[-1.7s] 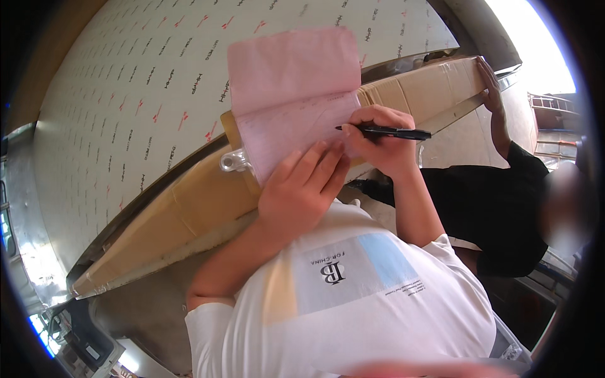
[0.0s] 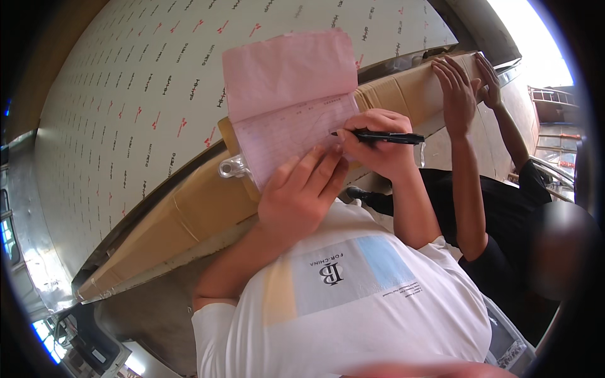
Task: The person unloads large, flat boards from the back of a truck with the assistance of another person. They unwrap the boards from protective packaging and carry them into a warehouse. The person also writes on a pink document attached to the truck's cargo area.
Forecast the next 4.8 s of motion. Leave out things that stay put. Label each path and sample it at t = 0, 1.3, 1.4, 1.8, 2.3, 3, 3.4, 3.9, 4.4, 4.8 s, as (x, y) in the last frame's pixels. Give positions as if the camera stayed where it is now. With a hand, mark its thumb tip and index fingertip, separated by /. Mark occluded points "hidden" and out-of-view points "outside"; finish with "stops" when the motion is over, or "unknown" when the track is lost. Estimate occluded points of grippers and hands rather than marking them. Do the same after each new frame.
black pen: (380, 136) (384, 133) (384, 134) (380, 137) (439, 50) (422, 121) (416, 134) (430, 177) (443, 197) hidden
left hand: (330, 180)/(340, 162) (329, 182)/(337, 162) (330, 182)/(337, 161) (325, 183)/(340, 162) (324, 175)/(335, 164) (337, 197)/(348, 181) (302, 256)/(307, 247) (282, 264)/(285, 256) (286, 264)/(287, 254) (309, 274)/(311, 264)
right hand: (346, 133)/(352, 130) (351, 129)/(357, 128) (351, 129)/(357, 128) (350, 133)/(355, 132) (420, 51)/(406, 81) (418, 135)/(406, 149) (409, 164)/(391, 157) (411, 201)/(398, 188) (434, 206)/(422, 201) (435, 229)/(424, 218)

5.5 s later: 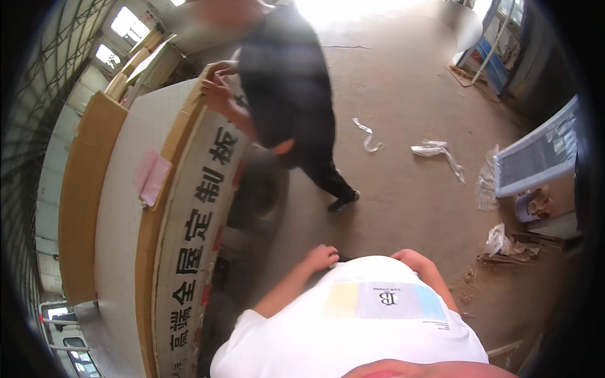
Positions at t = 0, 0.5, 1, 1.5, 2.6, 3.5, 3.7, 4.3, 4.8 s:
left hand: (335, 258)/(335, 254) (390, 197)/(387, 195) (404, 128)/(402, 129) (392, 72)/(388, 75) (327, 30)/(327, 34) (222, 11)/(217, 16) (222, 16)/(218, 19) (254, 38)/(256, 38) (198, 38)/(198, 41)
right hand: (387, 265)/(387, 265) (433, 202)/(429, 205) (437, 136)/(435, 140) (417, 63)/(417, 68) (340, 10)/(341, 13) (278, 4)/(280, 6) (266, 6)/(268, 8) (238, 17)/(239, 19) (213, 28)/(214, 30)

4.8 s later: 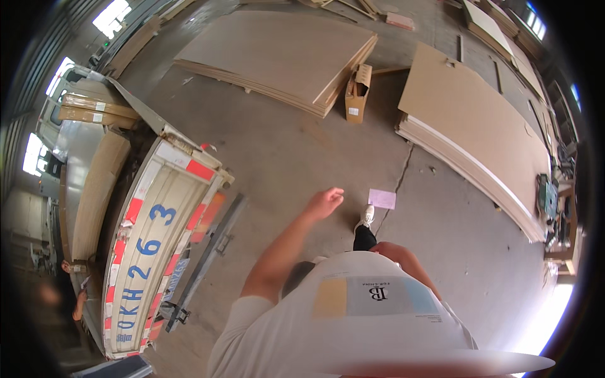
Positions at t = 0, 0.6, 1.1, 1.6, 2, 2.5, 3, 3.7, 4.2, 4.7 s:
left hand: (339, 202)/(339, 196) (318, 205)/(316, 205) (304, 181)/(303, 183) (329, 183)/(330, 187) (319, 163)/(320, 166) (254, 144)/(257, 148) (229, 130)/(231, 133) (214, 125)/(216, 127) (210, 117)/(212, 120) (217, 78)/(220, 80)
right hand: (371, 259)/(368, 259) (373, 164)/(370, 167) (347, 118)/(348, 123) (312, 89)/(315, 92) (293, 60)/(295, 64) (277, 70)/(276, 74) (261, 82)/(260, 84) (181, 82)/(184, 84) (116, 90)/(116, 91) (119, 95)/(117, 97)

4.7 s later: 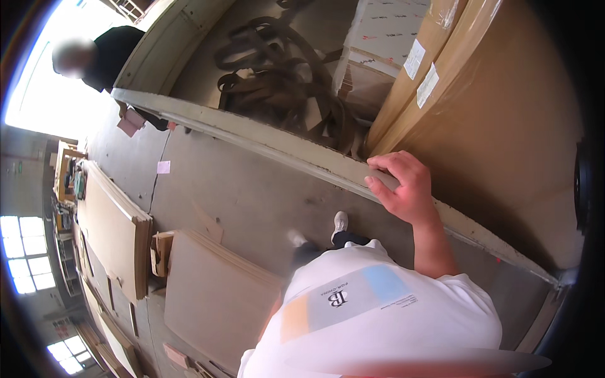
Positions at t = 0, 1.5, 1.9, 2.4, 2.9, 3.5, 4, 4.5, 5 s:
large flat beige board: (219, 302) (219, 302) (219, 302) (219, 302) (219, 302) (219, 302) (219, 302) (219, 302) (356, 358)
left hand: (287, 285)/(287, 285) (279, 263)/(281, 261) (284, 268)/(285, 267) (357, 306)/(354, 303) (419, 322)/(418, 319) (471, 305)/(471, 302) (461, 334)/(461, 331) (423, 344)/(426, 343) (426, 344)/(426, 342)
right hand: (373, 176)/(376, 163) (366, 177)/(376, 160) (365, 171)/(372, 157) (353, 197)/(353, 182) (342, 262)/(335, 253) (419, 318)/(418, 313) (425, 344)/(426, 341) (462, 318)/(463, 316) (448, 326)/(448, 323)

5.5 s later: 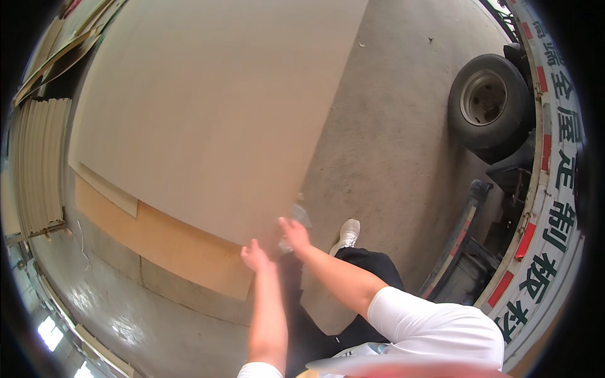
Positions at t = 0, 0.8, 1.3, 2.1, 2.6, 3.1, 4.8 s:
large flat beige board: (213, 94) (361, 13) outside hidden hidden hidden hidden
left hand: (252, 239)/(252, 241) (198, 216)/(219, 211) (218, 192)/(242, 188) (345, 36)/(375, 53) outside outside unknown
right hand: (280, 219)/(282, 222) (438, 277)/(427, 276) (497, 307)/(488, 312) unknown

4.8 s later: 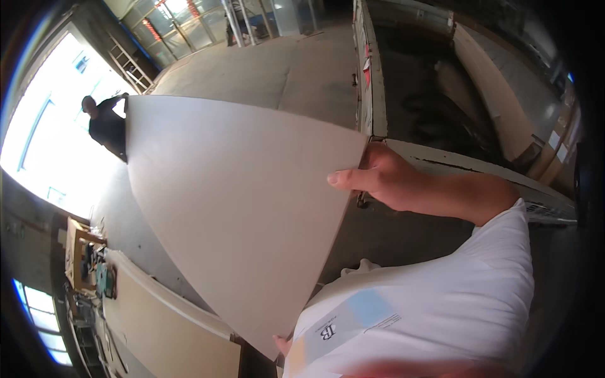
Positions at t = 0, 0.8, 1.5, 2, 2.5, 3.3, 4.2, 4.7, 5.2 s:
large flat beige board: (232, 194) (182, 134) (201, 86) (213, 67) (237, 59) (307, 24) (381, 2) (429, 9) (485, 20)
left hand: (290, 328)/(281, 322) (215, 240)/(210, 238) (234, 142)/(234, 145) (257, 85)/(261, 88) (285, 51)/(284, 54) (332, 2)/(332, 6) outside outside (488, 24)/(483, 22)
right hand: (333, 176)/(327, 178) (249, 94)/(246, 105) (256, 43)/(257, 47) (268, 38)/(274, 40) (281, 29)/(285, 32) (311, 16)/(316, 20) (370, 1)/(370, 6) (411, 7)/(411, 12) unknown

